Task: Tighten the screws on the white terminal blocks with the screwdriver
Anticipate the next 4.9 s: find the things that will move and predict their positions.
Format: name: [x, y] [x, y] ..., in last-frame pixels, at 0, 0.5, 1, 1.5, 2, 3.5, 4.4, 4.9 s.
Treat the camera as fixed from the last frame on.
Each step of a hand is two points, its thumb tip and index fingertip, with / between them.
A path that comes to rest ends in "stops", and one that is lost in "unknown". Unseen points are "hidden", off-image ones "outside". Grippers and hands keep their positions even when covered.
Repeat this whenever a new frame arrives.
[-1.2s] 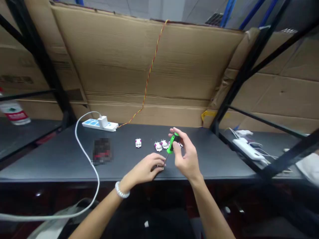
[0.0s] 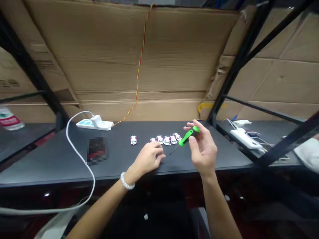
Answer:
green and black screwdriver: [185, 139] [187, 140] [170, 142] [165, 144] [163, 147] [163, 147] [156, 146] [154, 146]
left hand: [164, 156]/[162, 158] [162, 150]/[161, 153] [149, 162]/[159, 158] [151, 163]/[159, 160] [152, 164]/[159, 159] [152, 164]/[159, 160] [152, 167]/[157, 164] [151, 166]/[156, 165]
right hand: [191, 137]/[192, 122] [192, 135]/[199, 121] [173, 138]/[178, 126] [166, 143]/[170, 129] [163, 146]/[168, 133] [164, 147]/[168, 132] [159, 146]/[157, 134] [153, 141]/[152, 131]

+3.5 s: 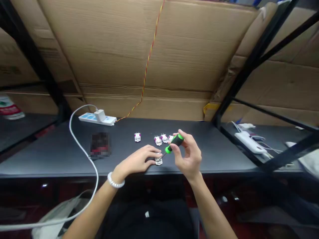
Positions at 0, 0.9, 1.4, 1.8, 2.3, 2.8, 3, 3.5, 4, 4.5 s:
green and black screwdriver: [171, 146] [166, 145] [163, 145] [163, 145] [162, 143] [163, 146] [162, 143] [162, 144] [164, 143] [164, 143]
right hand: [172, 146]/[178, 131] [168, 145]/[167, 132] [162, 139]/[162, 130] [161, 142]/[161, 129] [165, 140]/[160, 126] [162, 141]/[162, 131] [167, 139]/[162, 128] [163, 140]/[162, 128] [169, 140]/[164, 126] [166, 140]/[163, 125]

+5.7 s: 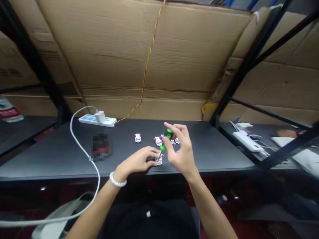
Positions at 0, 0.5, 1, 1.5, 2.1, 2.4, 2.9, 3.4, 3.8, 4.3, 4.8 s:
green and black screwdriver: [165, 142] [165, 143] [166, 142] [164, 142] [165, 142] [165, 142] [167, 142] [182, 138] [180, 142] [183, 141] [190, 140]
left hand: [157, 165]/[162, 161] [157, 164]/[162, 161] [157, 165]/[162, 162] [157, 164]/[162, 162] [158, 165]/[162, 161] [157, 165]/[163, 161] [157, 165]/[162, 161] [157, 163]/[164, 156] [157, 164]/[168, 160] stops
right hand: [166, 138]/[164, 124] [168, 138]/[164, 123] [166, 138]/[165, 123] [164, 138]/[165, 125] [166, 139]/[165, 124] [169, 138]/[166, 122] [167, 138]/[166, 124] [181, 133]/[187, 123] [179, 135]/[185, 128] [182, 134]/[189, 127] [190, 132]/[198, 126]

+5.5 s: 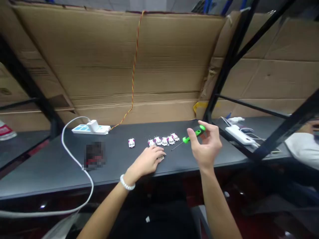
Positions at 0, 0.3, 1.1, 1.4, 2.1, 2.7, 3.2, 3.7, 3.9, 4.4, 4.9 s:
green and black screwdriver: [190, 137] [195, 136] [203, 135] [196, 136] [166, 144] [164, 145] [161, 144] [161, 146] [163, 143] stops
white terminal block: [160, 157] [164, 154] [167, 152] stops
white terminal block: [132, 143] [132, 143] [131, 142] [133, 149] [154, 162] stops
left hand: [161, 159]/[166, 156] [163, 157]/[169, 151] [148, 148]/[151, 137] [133, 153]/[139, 146] [153, 166]/[159, 158] stops
right hand: [189, 129]/[197, 123] [195, 128]/[204, 122] [203, 126]/[214, 119] [199, 128]/[206, 118] [167, 139]/[170, 128] [163, 141]/[165, 130] [161, 143]/[162, 131] [159, 143]/[160, 130] [165, 141]/[165, 125] [167, 140]/[165, 127] [163, 141]/[164, 129]

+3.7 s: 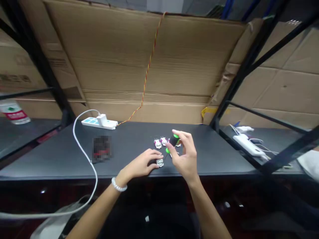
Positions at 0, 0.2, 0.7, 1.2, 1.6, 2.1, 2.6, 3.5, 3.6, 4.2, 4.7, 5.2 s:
right hand: [169, 143]/[172, 131] [175, 142]/[177, 126] [178, 141]/[177, 128] [173, 141]/[175, 129] [172, 143]/[174, 132] [175, 142]/[175, 132] [179, 141]/[176, 127] [174, 142]/[176, 131] [178, 141]/[177, 129] [174, 143]/[176, 129] [178, 143]/[176, 128] [177, 143]/[177, 127]

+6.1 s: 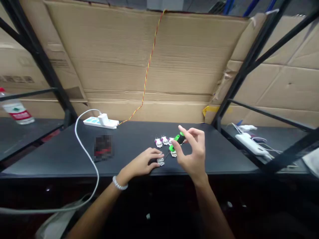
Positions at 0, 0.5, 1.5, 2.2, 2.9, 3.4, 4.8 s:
green and black screwdriver: [175, 144] [175, 143] [175, 143] [175, 144] [191, 140] [199, 140] [173, 142]
left hand: [160, 165]/[166, 158] [160, 165]/[166, 157] [160, 165]/[166, 157] [160, 164]/[166, 157] [163, 160]/[164, 164] [162, 155]/[163, 159] [156, 157]/[161, 155]
right hand: [176, 140]/[179, 126] [180, 140]/[178, 125] [182, 141]/[179, 124] [175, 140]/[179, 125] [191, 136]/[199, 122] [199, 135]/[208, 121] [172, 140]/[177, 126]

